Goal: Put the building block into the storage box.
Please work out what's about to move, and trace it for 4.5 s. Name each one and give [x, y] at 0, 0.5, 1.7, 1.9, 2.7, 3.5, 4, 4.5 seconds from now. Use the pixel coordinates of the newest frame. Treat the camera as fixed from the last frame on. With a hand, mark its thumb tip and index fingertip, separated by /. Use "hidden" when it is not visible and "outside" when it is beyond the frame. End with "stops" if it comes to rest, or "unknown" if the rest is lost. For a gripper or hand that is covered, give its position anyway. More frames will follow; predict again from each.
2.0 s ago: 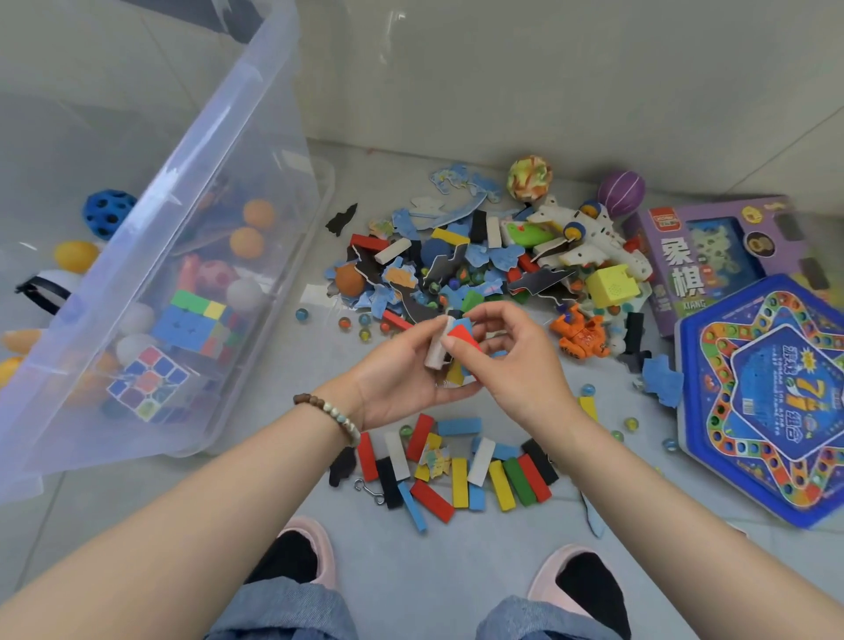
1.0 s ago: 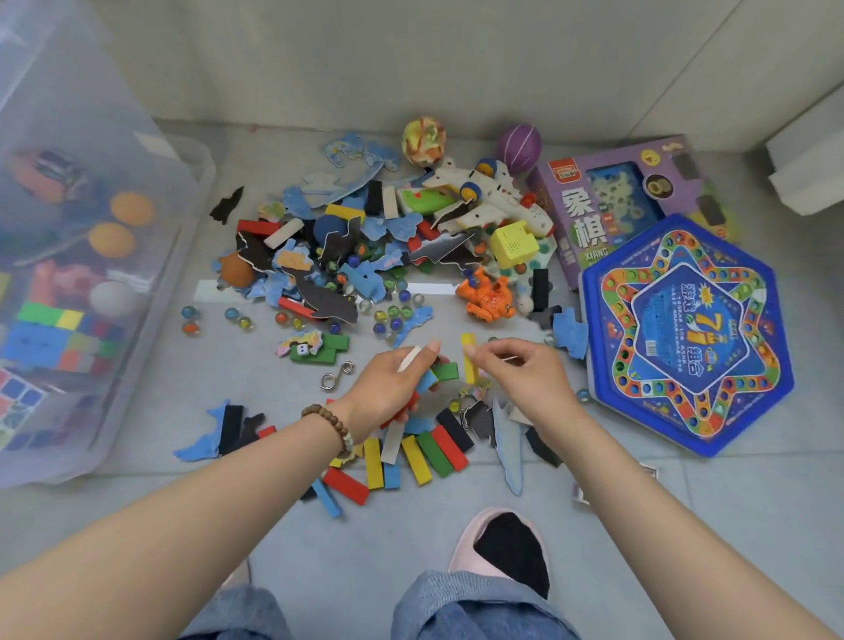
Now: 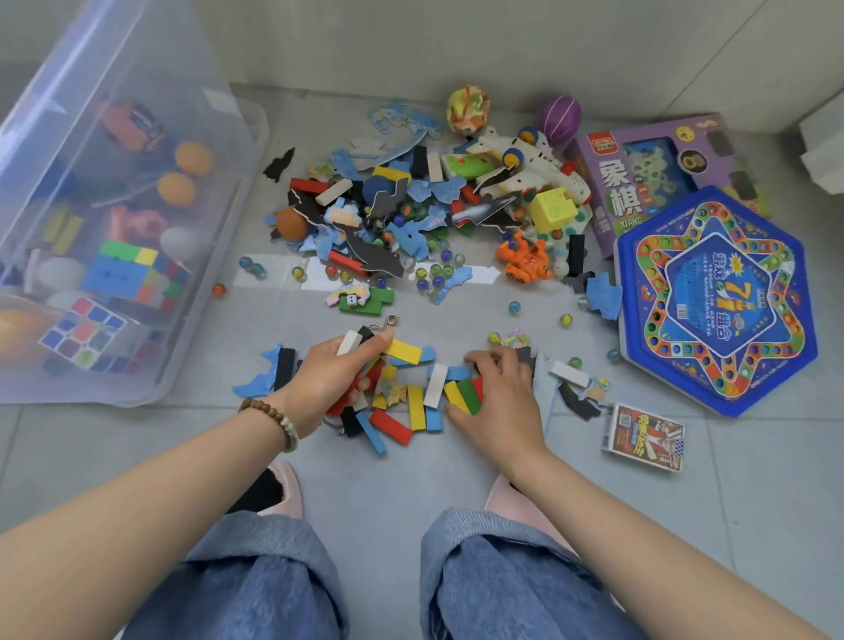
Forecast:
handful of colored blocks: [356, 369] [356, 369] outside hidden hidden hidden hidden hidden
bunch of yellow, blue and white blocks: [426, 401] [426, 401] hidden hidden [421, 383] [369, 369] [293, 366] [295, 361]
bunch of white, red and black blocks: [354, 390] [354, 390] [354, 390] [354, 390] [372, 375] [380, 359] [384, 350] [395, 329]
yellow block: [456, 399] [471, 437] stops
left hand: [395, 327]/[382, 361] [392, 322]/[388, 355] outside outside [383, 414]/[364, 375] [356, 311]/[400, 324] [291, 309]/[317, 326] [295, 304]/[320, 323]
right hand: [447, 398]/[465, 357] [468, 396]/[464, 378] outside outside/[120, 11] [406, 404]/[429, 350] [386, 335]/[393, 314] [371, 363]/[367, 316] [375, 337]/[384, 300]

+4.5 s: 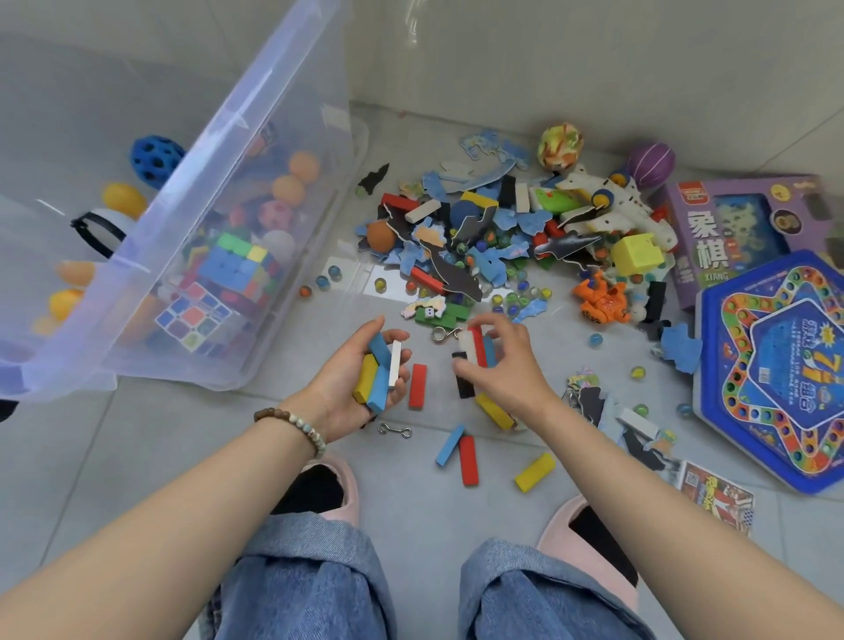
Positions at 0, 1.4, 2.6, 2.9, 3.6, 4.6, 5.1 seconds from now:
yellow block: [534, 471] [534, 474] [481, 413] [419, 390] [405, 387] [343, 400] [262, 393]
red and blue blocks: [462, 454] [462, 454] [485, 435] [422, 413] hidden hidden hidden
yellow block: [494, 412] [494, 412] [494, 412] [494, 413] [414, 390] [362, 394] [284, 398]
red block: [418, 387] [418, 387] [418, 387] [418, 387] hidden [353, 383] [281, 376]
left hand: [386, 317]/[408, 339] [461, 439]/[452, 400] [494, 387]/[528, 406] [443, 378]/[448, 381] [426, 355]/[429, 364] [354, 344]/[383, 365] [292, 357]/[296, 363]
right hand: [452, 358]/[464, 324] [520, 475]/[539, 437] [513, 390]/[522, 369] [481, 431]/[497, 398] [474, 372]/[473, 355] [367, 359]/[367, 332] [365, 411]/[335, 369]

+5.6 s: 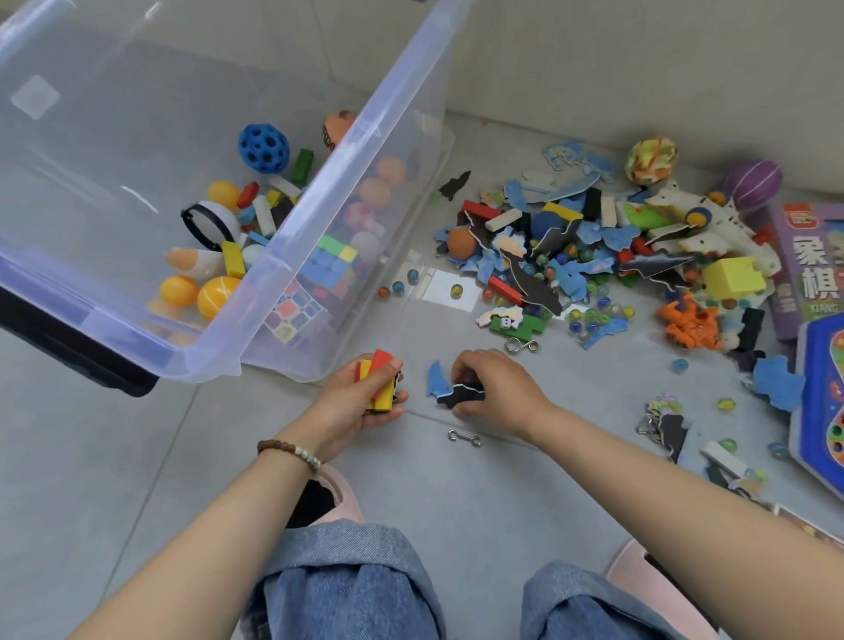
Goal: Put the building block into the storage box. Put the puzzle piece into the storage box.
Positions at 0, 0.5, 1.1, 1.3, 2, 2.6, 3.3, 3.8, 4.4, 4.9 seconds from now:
yellow block: [367, 379] [384, 379] [177, 68] hidden hidden hidden hidden hidden hidden hidden
yellow block: [385, 395] [401, 398] [225, 139] hidden hidden hidden hidden hidden hidden hidden
red block: [380, 366] [399, 369] [175, 29] hidden hidden hidden hidden hidden hidden hidden
blue and black puzzle pieces: [451, 387] [486, 383] [332, 80] hidden hidden hidden hidden hidden hidden hidden
long blue puzzle piece bunched with black pieces and a white block: [695, 449] [695, 449] [695, 449] [695, 449] [695, 449] [696, 473] [698, 471] [643, 454] [614, 445] [592, 422]
small colorful puzzle pieces: hidden hidden hidden hidden hidden hidden hidden [720, 518] [698, 505] [721, 455]
left hand: [401, 355]/[398, 361] [423, 362]/[417, 366] [259, 44]/[258, 84] [223, 105]/[210, 116] [680, 381]/[655, 364] [692, 473]/[684, 466] [713, 459]/[707, 470] [661, 445]/[642, 438] [632, 434]/[621, 423] [605, 416]/[607, 406]
right hand: [454, 402]/[455, 382] [481, 403]/[489, 389] [277, 14]/[276, 59] [315, 22]/[319, 54] [789, 432]/[789, 406] [718, 480]/[734, 456] [719, 492]/[704, 461] [698, 528]/[703, 490] [659, 496]/[681, 483] [673, 433]/[691, 424]

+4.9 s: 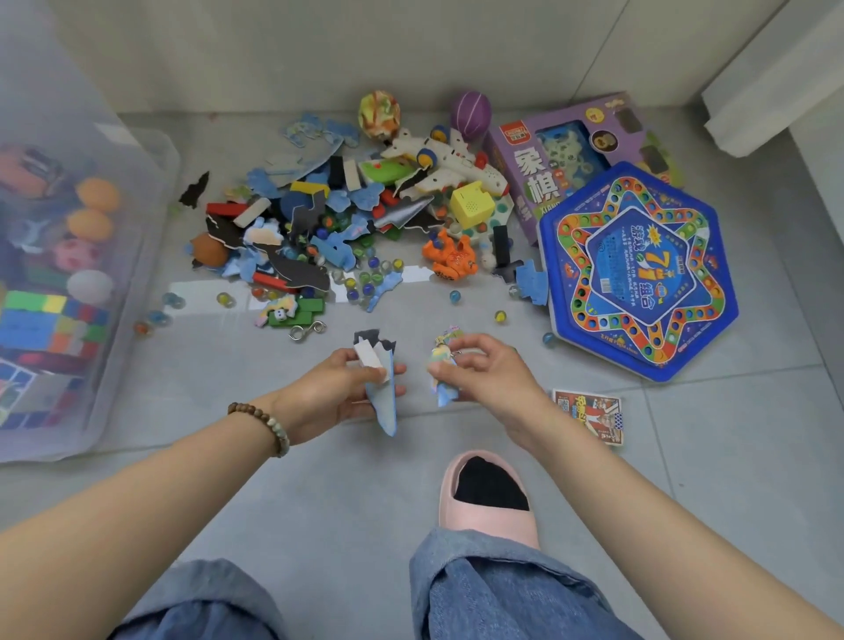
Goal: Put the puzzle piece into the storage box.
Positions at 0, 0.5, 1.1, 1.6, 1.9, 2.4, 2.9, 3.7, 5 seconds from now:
long blue puzzle piece bunched with black pieces and a white block: [380, 380] [366, 369] [352, 385] [263, 374] [201, 412] [222, 411] [268, 355] [242, 347] [247, 332]
small colorful puzzle pieces: [443, 372] [358, 351] [343, 374] [245, 352] [181, 395] [202, 394] [248, 338] [222, 329] [227, 311]
metal wire puzzle with small picture piece: [448, 349] [448, 348] [441, 345] [240, 387] [176, 435] [198, 433] [250, 374] [221, 365] [226, 350]
metal double-loop link: [273, 443] [273, 443] [273, 443] [273, 443] [273, 443] [298, 406] hidden hidden hidden
metal ring puzzle: [307, 331] [307, 331] [307, 331] [307, 331] [307, 331] [307, 331] [307, 331] [309, 303] [341, 297]
left hand: [383, 370]/[391, 359] [355, 319]/[378, 330] [347, 344]/[361, 351] [241, 323]/[269, 337] [174, 367]/[206, 377] [191, 367]/[231, 375] [240, 310]/[274, 322] [221, 301]/[250, 315] [224, 285]/[254, 296]
right hand: [429, 365]/[444, 350] [441, 367]/[434, 324] [420, 356]/[427, 344] [323, 342]/[326, 324] [271, 454]/[272, 428] [304, 406]/[306, 410] [315, 320]/[318, 319] [308, 308]/[314, 303] [341, 296]/[336, 289]

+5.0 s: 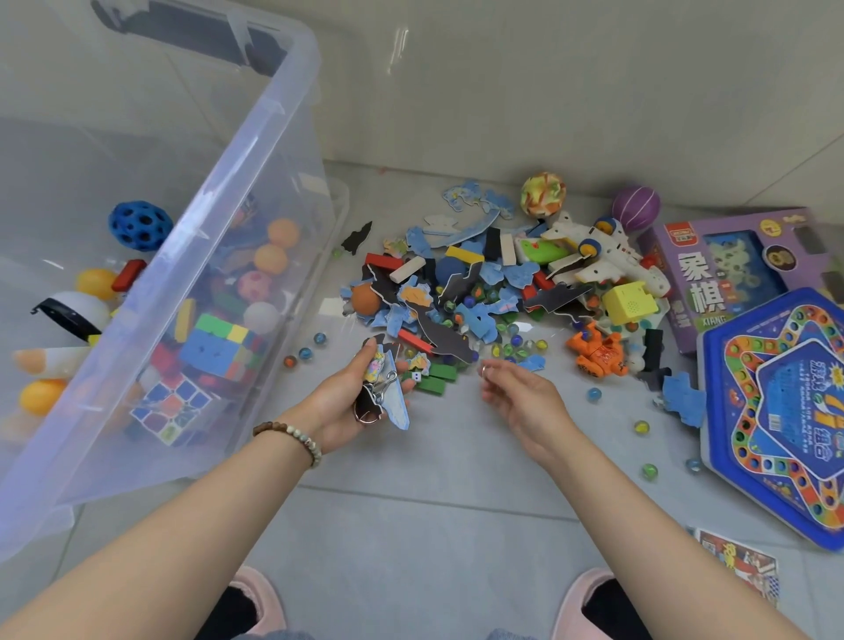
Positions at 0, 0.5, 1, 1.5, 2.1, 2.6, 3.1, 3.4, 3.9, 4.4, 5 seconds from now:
long blue puzzle piece bunched with black pieces and a white block: [385, 388] [384, 369] [358, 351] [350, 354] [321, 230] [114, 281] hidden hidden hidden hidden hidden
small colorful puzzle pieces: [376, 367] [374, 348] [346, 330] [337, 335] [306, 175] hidden hidden hidden hidden hidden hidden
metal wire puzzle with small picture piece: [368, 405] [366, 385] [339, 367] [332, 371] hidden hidden hidden hidden hidden hidden hidden
metal ring puzzle: [484, 373] [472, 337] [429, 315] [403, 308] [470, 96] hidden hidden hidden hidden hidden hidden
dark shark puzzle piece: [447, 339] [443, 329] [416, 293] [390, 286] [421, 80] hidden hidden hidden hidden hidden hidden
left hand: [379, 341]/[403, 357] [377, 321]/[401, 336] [345, 307]/[370, 319] [334, 307]/[357, 319] [301, 117]/[337, 193] [40, 196]/[94, 240] [346, 100]/[362, 124] [450, 276]/[439, 275] [450, 311]/[444, 300] [450, 300]/[449, 295] [469, 324]/[469, 294]
right hand: [485, 373]/[479, 364] [436, 349]/[457, 339] [413, 285]/[403, 285] [386, 282]/[386, 288] [414, 67]/[413, 54] [100, 118]/[123, 148] [493, 154]/[481, 163] [545, 280]/[547, 280] [491, 301]/[509, 311] [490, 306]/[503, 306] [475, 297]/[482, 300]

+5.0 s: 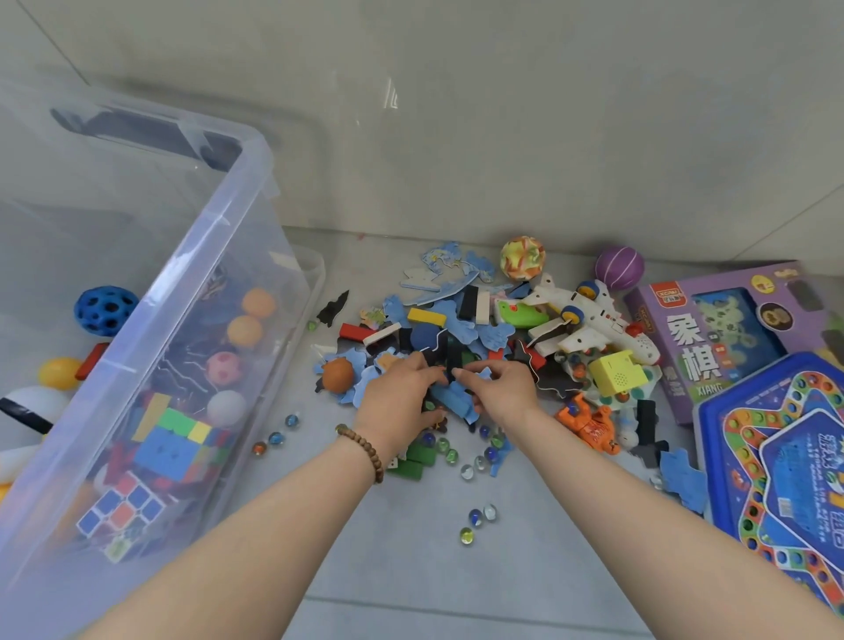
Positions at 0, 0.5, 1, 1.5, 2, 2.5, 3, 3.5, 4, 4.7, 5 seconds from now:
bunch of blue puzzle pieces and blocks: [454, 396] [521, 387] [465, 376] [446, 357] [452, 349] [458, 298] outside hidden hidden hidden hidden
brown-orange ball: [338, 375] [338, 375] [338, 375] [338, 375] [338, 375] [338, 375] [338, 375] [338, 375] [344, 372] [352, 347] hidden
dark gray puzzle piece: hidden hidden hidden hidden hidden hidden hidden hidden [430, 374] [414, 352] [359, 370]
left hand: [447, 402]/[448, 367] [466, 364]/[458, 354] [439, 345]/[473, 365] [430, 341]/[440, 348] [443, 358]/[443, 361] [435, 326]/[447, 326] outside [75, 175]/[132, 187] [372, 385]/[353, 351] [358, 342]/[346, 336] [363, 333]/[371, 343]
right hand: [454, 371]/[460, 375] [524, 363]/[525, 365] [493, 363]/[493, 361] [476, 332]/[504, 324] [464, 333]/[471, 340] [506, 307]/[506, 304] outside/[31, 252] [338, 234]/[348, 217] [460, 370]/[475, 353] [423, 342]/[426, 346] [375, 347]/[372, 352]

